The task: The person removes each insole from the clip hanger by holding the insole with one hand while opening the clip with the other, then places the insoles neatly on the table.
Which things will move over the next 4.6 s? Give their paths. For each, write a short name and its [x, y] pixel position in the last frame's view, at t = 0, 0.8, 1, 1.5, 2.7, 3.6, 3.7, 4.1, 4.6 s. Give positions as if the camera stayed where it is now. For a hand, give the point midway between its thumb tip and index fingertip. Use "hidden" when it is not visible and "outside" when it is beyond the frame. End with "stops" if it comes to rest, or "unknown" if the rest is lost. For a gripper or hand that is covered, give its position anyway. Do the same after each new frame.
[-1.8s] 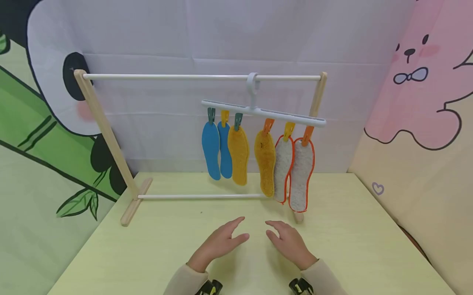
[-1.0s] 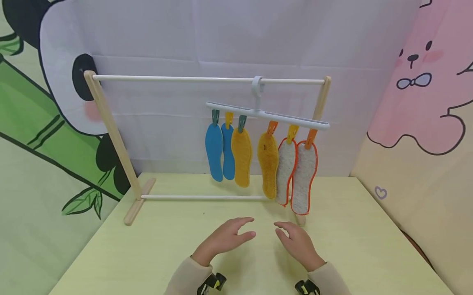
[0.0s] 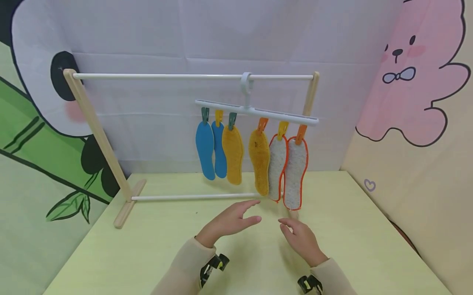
gray insole with orange trim: [295, 173] [295, 173] [295, 173] [295, 173] [295, 173] [295, 173] [295, 172] [295, 177] [288, 183]
left hand: [255, 209] [265, 198] [267, 193] [269, 181] [273, 176] [279, 168] [280, 167] [277, 155] [278, 144]
right hand: [273, 222] [279, 218] [282, 217] [286, 214] [295, 198] [290, 176] [290, 174] [290, 174] [283, 182]

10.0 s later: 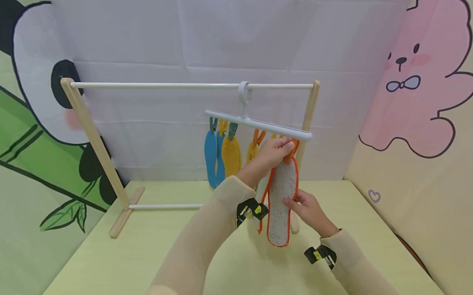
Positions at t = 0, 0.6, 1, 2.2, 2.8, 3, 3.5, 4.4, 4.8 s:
gray insole with orange trim: [281, 201] [279, 201] [280, 202] [284, 204] [284, 205] [285, 207] [285, 209] [293, 210] [293, 210]
right hand: [276, 197] [275, 195] [275, 196] [279, 198] [279, 199] [279, 201] [280, 203] [289, 206] [289, 205]

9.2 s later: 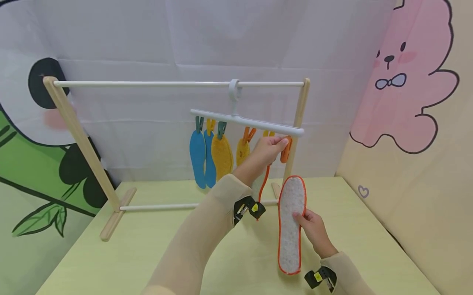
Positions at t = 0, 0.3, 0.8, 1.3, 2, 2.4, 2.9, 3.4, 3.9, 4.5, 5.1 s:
gray insole with orange trim: [291, 224] [291, 223] [291, 224] [292, 224] [296, 228] [296, 230] [296, 232] [295, 236] [298, 236] [298, 239] [298, 241]
right hand: [287, 212] [287, 212] [287, 213] [287, 213] [290, 218] [290, 219] [292, 222] [290, 223] [293, 225] [293, 228] [293, 229]

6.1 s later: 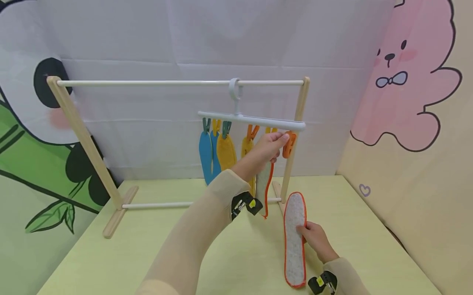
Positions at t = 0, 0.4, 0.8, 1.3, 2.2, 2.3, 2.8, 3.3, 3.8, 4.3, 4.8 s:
gray insole with orange trim: [295, 238] [296, 241] [298, 243] [302, 243] [306, 241] [307, 242] [305, 242] [308, 244] [311, 247] stops
right hand: [290, 226] [291, 229] [293, 230] [296, 231] [300, 231] [301, 232] [300, 233] [304, 236] [308, 236] [310, 239] [310, 240]

